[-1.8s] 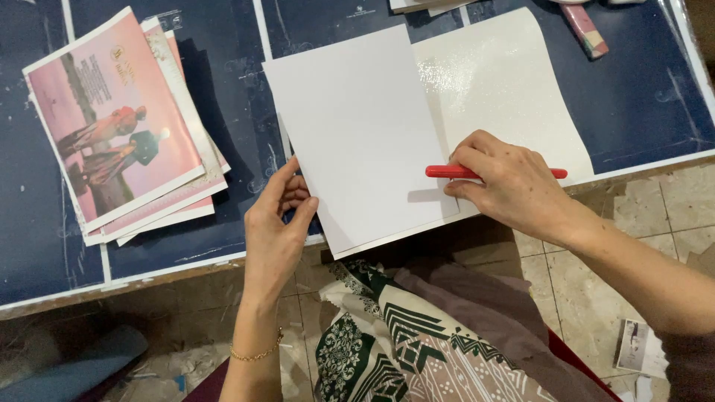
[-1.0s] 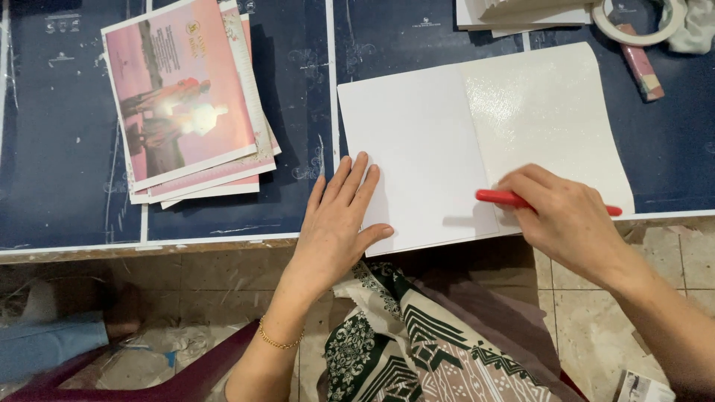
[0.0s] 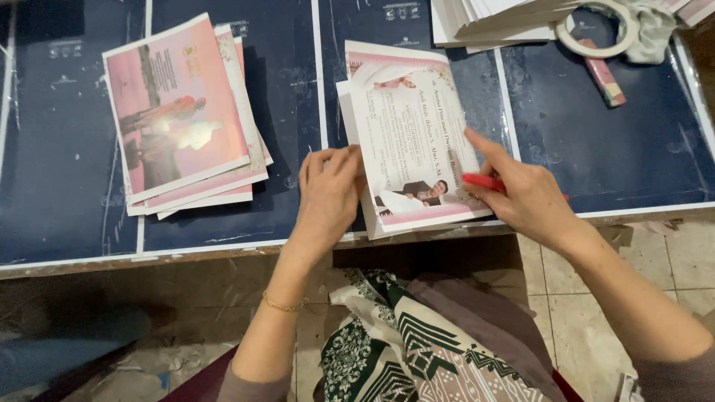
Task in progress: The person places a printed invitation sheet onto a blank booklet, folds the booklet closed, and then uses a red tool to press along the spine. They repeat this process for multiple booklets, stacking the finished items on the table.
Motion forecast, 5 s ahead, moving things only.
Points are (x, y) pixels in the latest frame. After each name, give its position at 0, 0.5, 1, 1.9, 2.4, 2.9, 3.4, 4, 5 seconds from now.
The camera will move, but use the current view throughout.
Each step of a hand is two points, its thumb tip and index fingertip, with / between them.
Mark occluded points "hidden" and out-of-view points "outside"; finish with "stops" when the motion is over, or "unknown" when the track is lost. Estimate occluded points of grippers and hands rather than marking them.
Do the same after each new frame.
red pen-like tool: (514, 189) (501, 182) (407, 101) (463, 138) (482, 210) (581, 151) (584, 150) (506, 225) (475, 238)
pink printed invitation cover: (416, 140) (412, 145) (419, 152) (417, 153) (403, 141) (220, 110) (193, 123) stops
pink printed invitation cover: hidden hidden hidden outside outside outside (346, 6) (449, 155) (470, 151)
left hand: (358, 179)/(364, 148) (387, 219)/(357, 137) (386, 220)/(352, 150) (375, 202)/(375, 162) (358, 168)/(351, 138) (265, 48)/(255, 22) (313, 58)/(269, 25) (427, 211)/(436, 186) (412, 214)/(409, 184)
right hand: (471, 189)/(469, 134) (442, 205)/(442, 146) (351, 81)/(360, 100) (409, 126)/(435, 150) (455, 209)/(425, 203) (556, 130)/(548, 112) (558, 128)/(553, 113) (467, 232)/(462, 219) (446, 242)/(447, 235)

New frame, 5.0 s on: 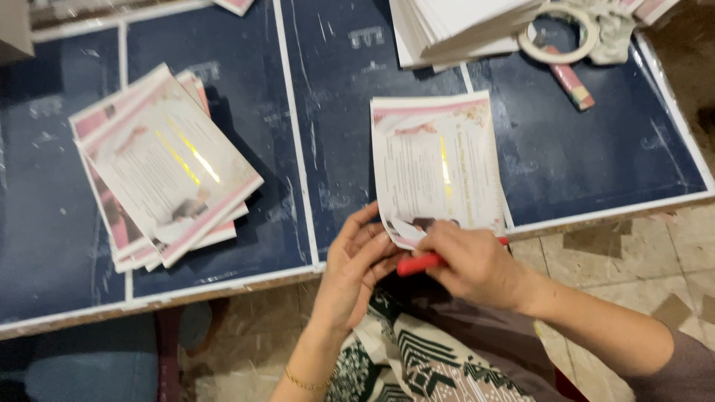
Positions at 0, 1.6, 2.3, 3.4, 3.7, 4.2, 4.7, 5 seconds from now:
red pen-like tool: (452, 255) (601, 40) (483, 181) (490, 204) (490, 204) (496, 305) (482, 213) (471, 204)
pink printed invitation cover: (438, 170) (440, 162) (440, 162) (440, 162) (440, 162) (436, 178) (393, 164) (397, 165)
blank white card insert: hidden (483, 8) (370, 147) (375, 168) (379, 178) (382, 192) hidden hidden
left hand: (387, 237)/(384, 206) (340, 228)/(341, 206) (336, 234)/(323, 195) (329, 234)/(321, 204) (336, 237)/(333, 202) (348, 261)/(332, 212) (340, 206)/(345, 186) (366, 239)/(338, 174)
right hand: (425, 261)/(425, 254) outside (444, 205)/(462, 187) (442, 218)/(461, 205) (446, 216)/(445, 191) (457, 306)/(457, 318) (459, 213)/(428, 204) (423, 227)/(406, 193)

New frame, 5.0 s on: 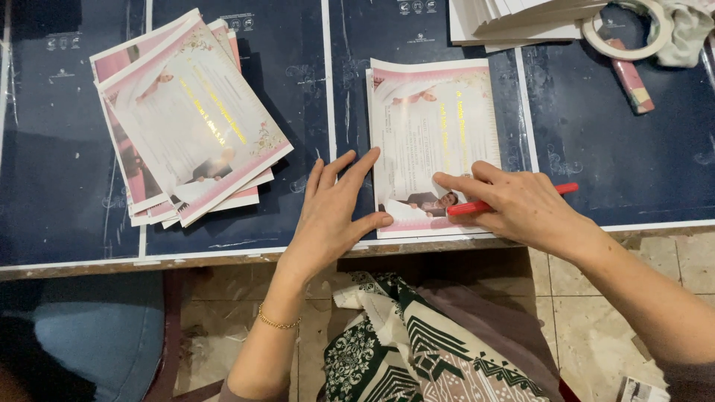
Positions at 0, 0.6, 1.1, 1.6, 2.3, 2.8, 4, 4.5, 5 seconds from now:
red pen-like tool: (512, 199) (432, 114) (513, 206) (568, 128) (577, 130) (575, 131) (682, 217) (636, 207) (588, 197)
pink printed invitation cover: (436, 148) (440, 174) (438, 179) (440, 203) (241, 130) (241, 130) (241, 130) (235, 134) (200, 129)
pink printed invitation cover: hidden outside outside outside outside outside (480, 148) (487, 146) (487, 146)
blank white card insert: hidden hidden hidden hidden hidden outside outside (517, 7) (469, 73)
left hand: (397, 222)/(377, 151) (388, 238)/(379, 179) (388, 242)/(390, 192) (297, 212)/(314, 200) outside outside (363, 221)/(350, 211) (330, 151)/(316, 115) (367, 153)/(357, 113)
right hand: (456, 217)/(443, 179) (390, 117)/(373, 112) (471, 214)/(448, 196) (533, 108)/(522, 89) (543, 114)/(534, 90) (543, 115)/(532, 92) (648, 201)/(643, 208) unknown

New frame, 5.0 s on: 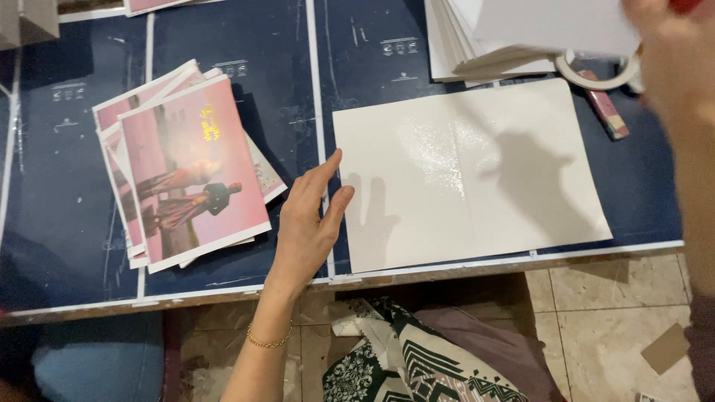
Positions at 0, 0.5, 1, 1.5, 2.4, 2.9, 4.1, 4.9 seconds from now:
red pen-like tool: (568, 222) (519, 214) (516, 207) (514, 205) (515, 343) (512, 236) (414, 109) (482, 233)
pink printed invitation cover: (465, 175) (465, 175) (465, 175) (465, 175) (466, 200) (414, 171) (421, 177) (418, 177)
blank white card insert: (441, 115) (405, 171) (401, 177) (398, 184) (403, 211) hidden hidden hidden
left hand: (351, 190)/(340, 153) (348, 231)/(336, 197) (352, 229)/(343, 203) (357, 235)/(358, 196) (365, 273)/(356, 223) (357, 218)/(358, 182) (378, 247)/(361, 184) (372, 202)/(354, 160)

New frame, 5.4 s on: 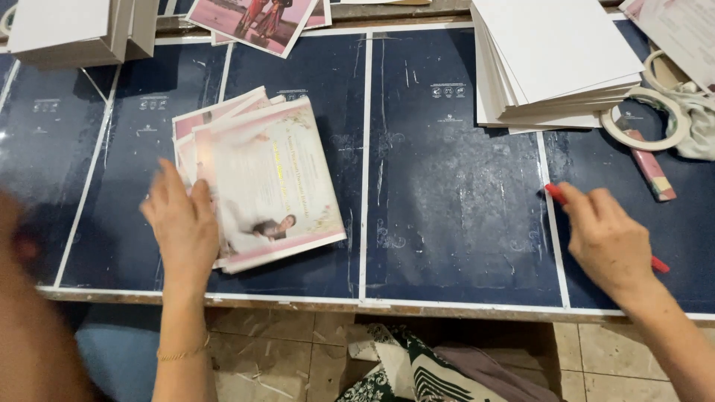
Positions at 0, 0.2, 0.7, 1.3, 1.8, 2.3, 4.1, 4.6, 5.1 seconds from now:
red pen-like tool: (607, 228) (599, 228) (606, 224) (607, 226) (565, 281) (485, 318) (690, 142) (695, 135) (703, 125)
pink printed invitation cover: (268, 182) (247, 189) stops
pink printed invitation cover: hidden outside outside outside (474, 238) (475, 222) (503, 219) (493, 227) (488, 218)
blank white card insert: hidden hidden hidden hidden (569, 73) (569, 73) (569, 73) (571, 93) (573, 125)
left hand: (205, 182)/(184, 156) (285, 129)/(279, 102) (425, 8)/outside outside (437, 161)/(481, 135) (358, 244)/(360, 220) (389, 278)/(383, 246) (381, 288)/(377, 252) (380, 262)/(370, 228)
right hand: (569, 206)/(564, 189) (567, 207)/(556, 188) (577, 207)/(567, 186) (575, 206)/(568, 190) (522, 281)/(533, 257) (455, 308)/(448, 296) (666, 147)/(689, 153) unknown

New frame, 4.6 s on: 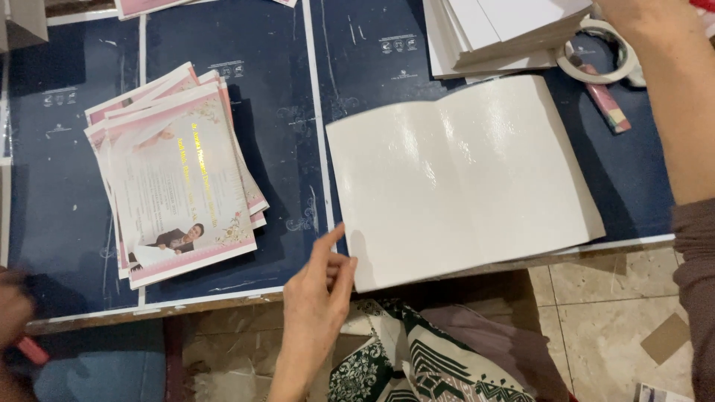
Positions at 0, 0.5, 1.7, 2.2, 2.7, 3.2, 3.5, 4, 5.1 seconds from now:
red pen-like tool: (648, 60) (658, 45) (509, 213) (512, 226) (556, 295) (497, 231) (497, 230) (489, 196) (566, 204)
pink printed invitation cover: (460, 184) (454, 176) (454, 176) (454, 176) (472, 207) (419, 171) (416, 173) (426, 195) (441, 229)
blank white card insert: (524, 26) (531, 59) (388, 185) (389, 191) (409, 219) hidden hidden hidden hidden
left hand: (354, 266)/(344, 229) (348, 240)/(332, 205) (334, 234)/(335, 194) (361, 256)/(349, 203) (374, 289)/(361, 233) (387, 247)/(373, 191) (390, 256)/(378, 211) (379, 269)/(379, 223) (356, 298)/(427, 265)

